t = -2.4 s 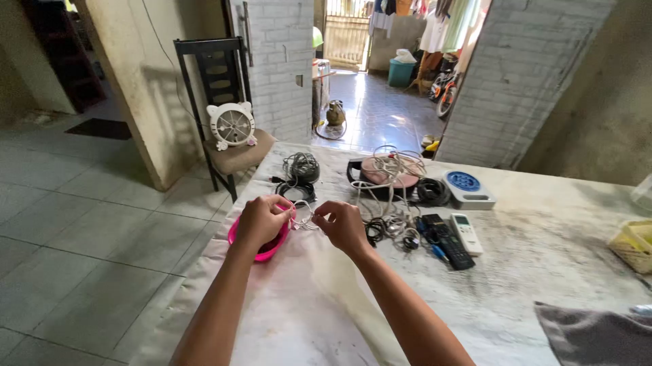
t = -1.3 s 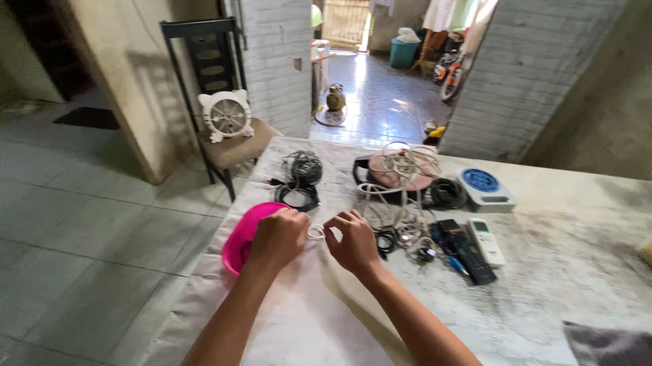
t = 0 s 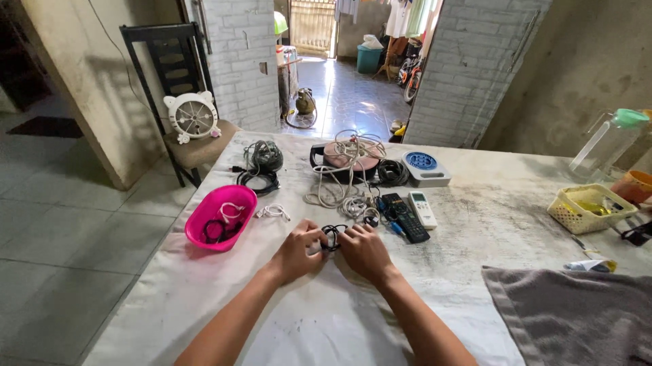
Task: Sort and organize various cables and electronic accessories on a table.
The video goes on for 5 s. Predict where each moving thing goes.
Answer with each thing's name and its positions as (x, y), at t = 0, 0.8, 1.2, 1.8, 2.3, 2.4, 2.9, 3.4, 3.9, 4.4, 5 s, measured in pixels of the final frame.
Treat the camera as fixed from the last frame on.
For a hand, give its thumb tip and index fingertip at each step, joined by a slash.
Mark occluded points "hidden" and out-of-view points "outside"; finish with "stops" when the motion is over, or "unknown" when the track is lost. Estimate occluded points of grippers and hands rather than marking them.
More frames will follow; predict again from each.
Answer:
black USB cable: (331, 237) (328, 235) (329, 246) (338, 237) (339, 240) (335, 243) (343, 236) (359, 256) (398, 263) (386, 256) (384, 252)
left hand: (324, 254)/(326, 242) (303, 221)/(300, 243) (319, 253)/(318, 221) (299, 229)/(289, 238) (316, 238)/(311, 241) (322, 245)/(315, 246) (320, 238)/(306, 246) (315, 237)/(305, 238) (324, 255)/(322, 252) (319, 250)/(317, 251) (320, 257)/(325, 251)
right hand: (341, 245)/(344, 243) (349, 239)/(349, 235) (348, 246)/(344, 241) (384, 235)/(385, 232) (363, 239)/(363, 221) (340, 252)/(335, 230) (378, 227)/(376, 231) (431, 222)/(432, 234) (336, 260)/(333, 249) (333, 261)/(348, 235) (331, 268)/(342, 236)

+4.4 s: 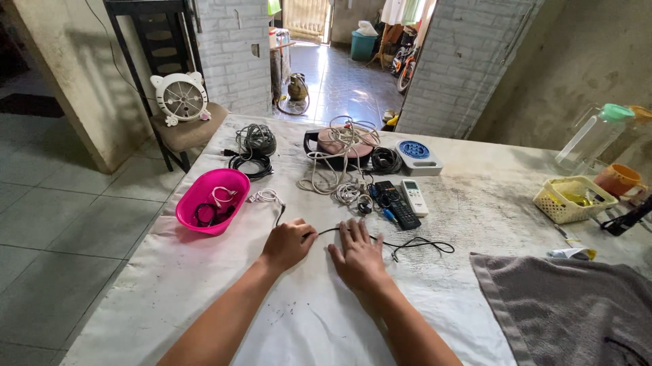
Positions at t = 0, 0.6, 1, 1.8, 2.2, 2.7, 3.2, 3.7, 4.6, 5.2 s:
black USB cable: (381, 242) (379, 238) (383, 238) (390, 241) (388, 241) (328, 235) (325, 220) (272, 247) (311, 240) (305, 252)
left hand: (316, 235)/(314, 236) (318, 241)/(322, 236) (307, 231)/(306, 234) (303, 230)/(301, 234) (310, 236)/(311, 233) (295, 228)/(300, 219) (290, 219)/(287, 222) (326, 238)/(316, 242) (307, 244)/(299, 251) (294, 254)/(277, 259)
right hand: (330, 246)/(345, 221) (328, 252)/(339, 221) (329, 251)/(348, 222) (332, 253)/(349, 225) (332, 252)/(346, 226) (339, 246)/(341, 241) (360, 231)/(370, 234) (346, 240)/(362, 243) (367, 240)/(371, 217) (346, 249)/(348, 232)

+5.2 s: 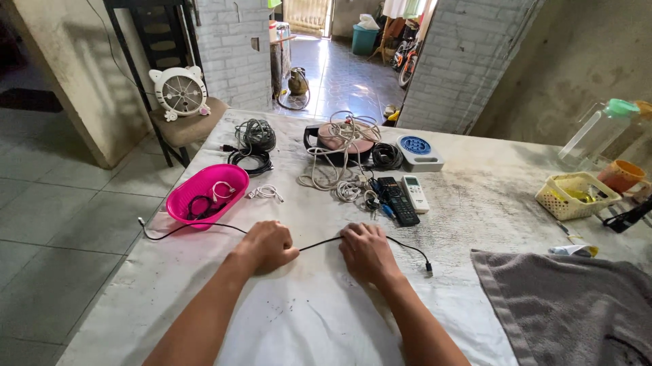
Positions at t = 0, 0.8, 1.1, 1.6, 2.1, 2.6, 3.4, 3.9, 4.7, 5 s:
black USB cable: (304, 248) (257, 257) (263, 261) (262, 263) (265, 258) (257, 254) (234, 255) (226, 260) (222, 252) (218, 253)
left hand: (292, 251)/(275, 256) (315, 242)/(307, 248) (317, 243)/(309, 250) (320, 244)/(312, 251) (327, 246)/(319, 248) (317, 240)/(306, 243) (306, 239)/(316, 229) (297, 234)/(298, 233) (318, 238)/(324, 236) (319, 238)/(328, 238)
right hand: (345, 245)/(346, 228) (383, 230)/(389, 239) (350, 241)/(348, 225) (375, 234)/(390, 241) (338, 247)/(345, 249) (365, 236)/(361, 233) (359, 231)/(357, 234) (371, 237)/(372, 231) (364, 236)/(358, 230) (360, 235)/(356, 230)

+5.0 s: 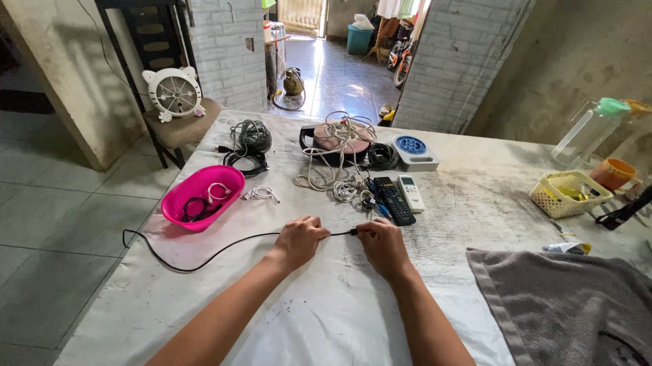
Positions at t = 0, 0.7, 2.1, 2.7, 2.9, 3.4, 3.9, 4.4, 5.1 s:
black USB cable: (217, 252) (215, 243) (233, 241) (251, 229) (270, 227) (280, 238) (334, 229) (379, 237) (423, 240)
left hand: (318, 237)/(327, 237) (316, 232)/(325, 229) (325, 233)/(326, 231) (325, 233)/(323, 232) (330, 238)/(327, 234) (330, 236)/(328, 231) (329, 233)/(325, 233) (330, 237)/(327, 234) (317, 230)/(312, 230)
right hand: (359, 234)/(355, 229) (350, 233)/(348, 230) (351, 230)/(355, 230) (357, 227)/(360, 222) (339, 236)/(339, 231) (338, 233)/(340, 231) (344, 226)/(345, 228) (335, 235)/(338, 230) (363, 223)/(363, 222)

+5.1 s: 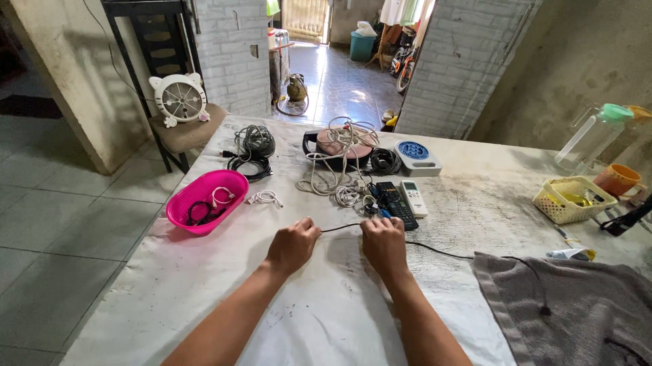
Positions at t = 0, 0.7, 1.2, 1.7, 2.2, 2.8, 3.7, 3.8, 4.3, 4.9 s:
black USB cable: (424, 245) (443, 232) (448, 244) (453, 233) (446, 233) (445, 233) (449, 235) (448, 235) (447, 234) (440, 234)
left hand: (318, 235)/(313, 235) (316, 232)/(313, 231) (328, 241)/(323, 240) (327, 239)/(326, 236) (323, 238)/(321, 234) (329, 243)/(328, 239) (320, 234)/(322, 230) (323, 235)/(323, 231) (322, 234)/(320, 234) (315, 224)/(313, 223)
right hand: (364, 228)/(364, 228) (357, 233)/(358, 231) (340, 240)/(343, 240) (341, 236)/(344, 235) (338, 242)/(344, 240) (342, 238)/(345, 237) (343, 229)/(348, 226) stops

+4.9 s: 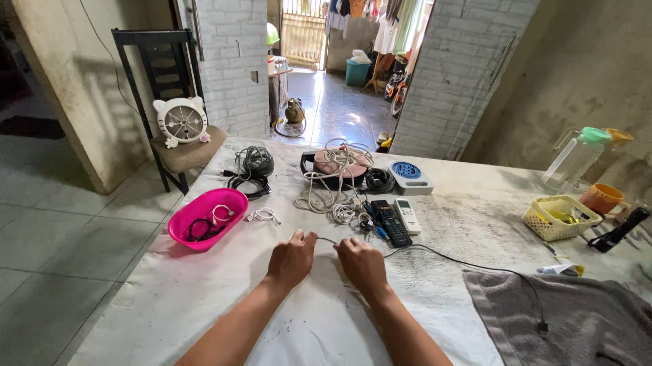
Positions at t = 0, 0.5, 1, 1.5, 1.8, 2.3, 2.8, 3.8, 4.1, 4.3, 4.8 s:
black USB cable: (433, 251) (423, 254) (426, 247) (421, 259) (415, 270) (413, 273) (410, 270) (325, 221) (371, 250) (369, 248) (339, 220)
left hand: (313, 242)/(310, 241) (310, 229)/(312, 225) (307, 221)/(306, 223) (318, 230)/(323, 226) (324, 235)/(322, 229) (319, 246)/(323, 243) (325, 242)/(322, 243) (273, 216)/(281, 223) (316, 227)/(321, 232) (320, 232)/(324, 233) (302, 223)/(304, 227)
right hand: (337, 247)/(344, 247) (338, 232)/(340, 230) (344, 230)/(349, 229) (343, 238)/(342, 236) (323, 251)/(323, 248) (343, 230)/(346, 227) (353, 234)/(349, 227) (339, 235)/(339, 229) (329, 248)/(327, 251) (324, 246)/(326, 249) (360, 222)/(363, 222)

